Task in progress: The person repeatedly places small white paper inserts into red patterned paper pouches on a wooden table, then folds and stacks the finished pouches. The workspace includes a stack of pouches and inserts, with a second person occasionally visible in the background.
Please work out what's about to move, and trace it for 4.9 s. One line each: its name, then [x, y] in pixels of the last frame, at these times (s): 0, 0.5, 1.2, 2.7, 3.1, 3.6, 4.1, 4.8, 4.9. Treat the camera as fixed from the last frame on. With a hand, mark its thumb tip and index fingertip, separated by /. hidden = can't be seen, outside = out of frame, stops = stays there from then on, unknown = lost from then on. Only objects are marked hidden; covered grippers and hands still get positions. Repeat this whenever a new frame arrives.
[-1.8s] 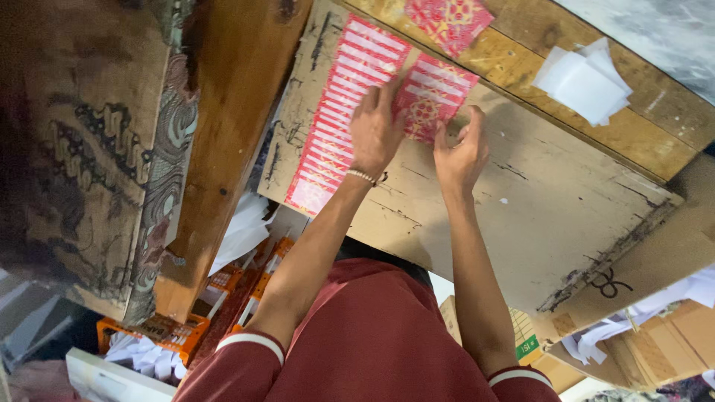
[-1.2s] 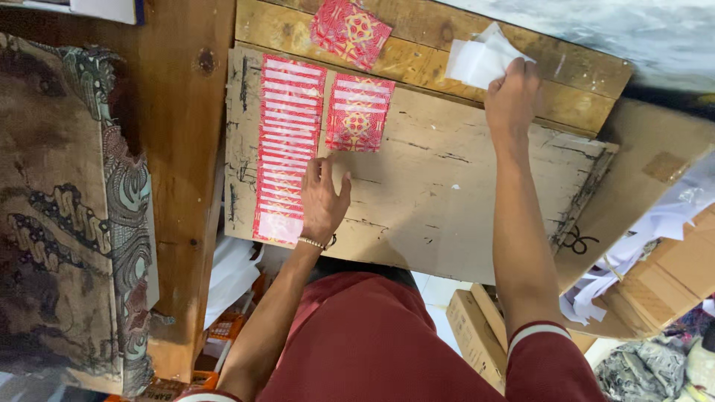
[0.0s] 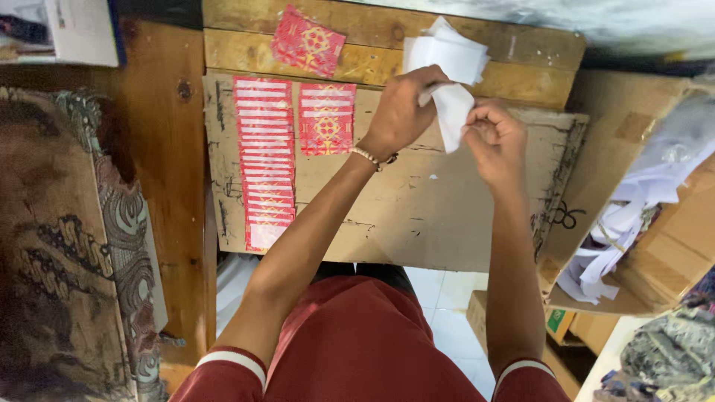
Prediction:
white paper insert: [452, 114] [520, 172] [452, 199] [480, 284] [530, 223] [372, 202] [331, 163] [329, 126] [329, 126]
white paper insert: [433, 95] [453, 74] [450, 89] hidden hidden hidden hidden hidden hidden
left hand: [445, 97]/[446, 77] [437, 50]/[438, 39] [446, 197]/[441, 195] [442, 53]/[442, 49] [448, 84]/[434, 55] [373, 200]/[369, 199] [316, 161]/[309, 160] [303, 123]/[298, 108] [304, 123]/[299, 109]
right hand: [466, 127]/[469, 122] [525, 191]/[528, 190] [460, 221]/[469, 219] [482, 297]/[487, 296] [529, 240]/[539, 237] [384, 217]/[393, 211] [342, 164]/[349, 152] [348, 123]/[360, 109] [350, 122]/[362, 108]

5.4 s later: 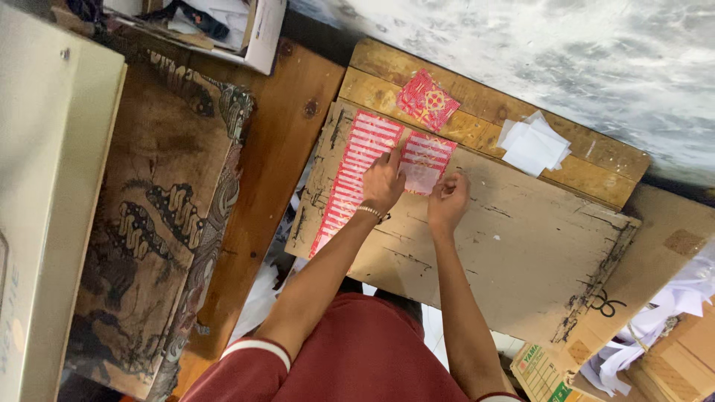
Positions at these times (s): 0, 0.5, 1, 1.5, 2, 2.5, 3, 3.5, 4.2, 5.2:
red patterned pouch: [431, 103] [420, 92] [430, 102] [441, 170] [415, 219] [416, 191] [416, 185] stops
white paper insert: hidden hidden hidden hidden hidden hidden hidden [525, 147] [545, 149] [411, 204]
left hand: [400, 171]/[397, 151] [367, 196]/[361, 187] [369, 179]/[363, 173] [449, 175]/[446, 172] [401, 207]/[404, 196] [401, 181]/[400, 156] [400, 181]/[397, 156] [408, 218]/[402, 198] [449, 221]/[440, 205] [401, 202]/[397, 200]
right hand: [440, 181]/[448, 174] [420, 110]/[428, 92] [441, 107]/[439, 104] [444, 188]/[452, 173] [419, 223]/[418, 218] [425, 199]/[428, 200] [517, 176]/[525, 175] [514, 161]/[527, 157] [535, 157]/[540, 156] [418, 210]/[422, 199]

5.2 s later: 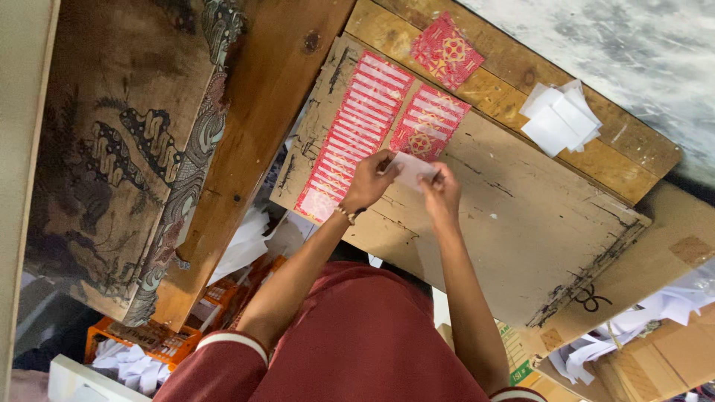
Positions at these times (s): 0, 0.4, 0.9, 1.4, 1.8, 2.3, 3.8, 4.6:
white paper insert: [411, 171] [420, 151] [420, 148] [413, 145] [413, 145] hidden hidden hidden
red patterned pouch: [450, 53] [450, 53] [450, 53] [444, 40] [446, 38] [461, 97] [413, 160] [413, 160]
left hand: [400, 167]/[397, 164] [400, 146]/[398, 135] [400, 144]/[400, 130] [381, 154]/[380, 138] [352, 149]/[347, 141] [434, 123]/[422, 91] [396, 156]/[394, 131] [438, 182]/[433, 161]
right hand: [418, 178]/[424, 167] [431, 156]/[448, 147] [434, 157]/[452, 147] [454, 60]/[460, 55] [454, 49]/[456, 43] [463, 106]/[467, 98] [510, 161]/[528, 150] [551, 143]/[557, 139]

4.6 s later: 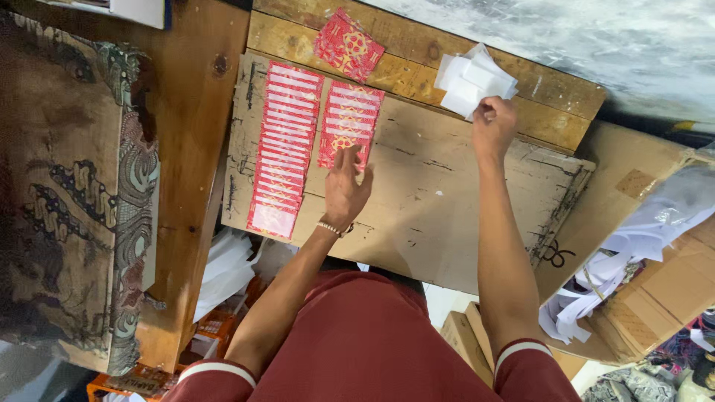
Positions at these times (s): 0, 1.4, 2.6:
white paper insert: [469, 96] [487, 164] [348, 150]
left hand: [372, 166]/[361, 146] [468, 129]/[458, 119] [329, 145]/[324, 128]
right hand: [477, 104]/[481, 99] [485, 172]/[492, 169] [364, 152]/[376, 136]

